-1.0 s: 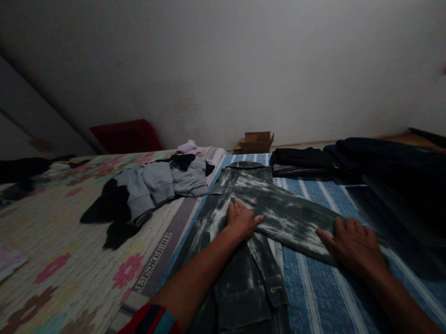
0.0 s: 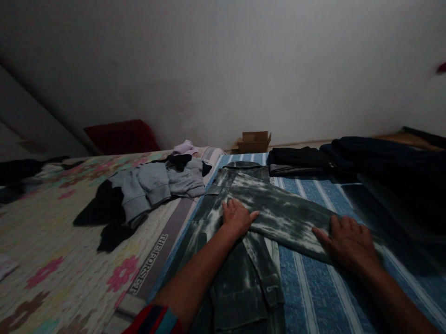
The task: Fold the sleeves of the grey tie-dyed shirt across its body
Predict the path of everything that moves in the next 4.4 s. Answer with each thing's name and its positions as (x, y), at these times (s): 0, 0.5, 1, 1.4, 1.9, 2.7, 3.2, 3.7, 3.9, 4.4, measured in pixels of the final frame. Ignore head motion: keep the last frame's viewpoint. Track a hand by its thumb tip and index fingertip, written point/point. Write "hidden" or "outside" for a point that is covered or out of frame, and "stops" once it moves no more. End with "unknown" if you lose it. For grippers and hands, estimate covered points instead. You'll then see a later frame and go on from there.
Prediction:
left hand: (258, 211)/(241, 205) (263, 215)/(245, 212) (260, 210)/(241, 203) (265, 217)/(247, 210) (261, 212)/(242, 203) (281, 228)/(262, 226) (280, 228)/(260, 213) (282, 227)/(273, 226) (280, 213)/(276, 204) (285, 214)/(276, 198)

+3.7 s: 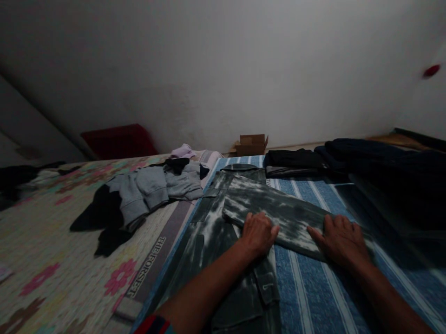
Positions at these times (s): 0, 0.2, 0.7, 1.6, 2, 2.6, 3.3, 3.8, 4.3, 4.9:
left hand: (278, 227)/(270, 227) (276, 213)/(272, 205) (281, 215)/(273, 199) (294, 212)/(280, 198) (293, 212)/(281, 199) (295, 214)/(282, 200) (300, 218)/(286, 201) (305, 225)/(291, 206) unknown

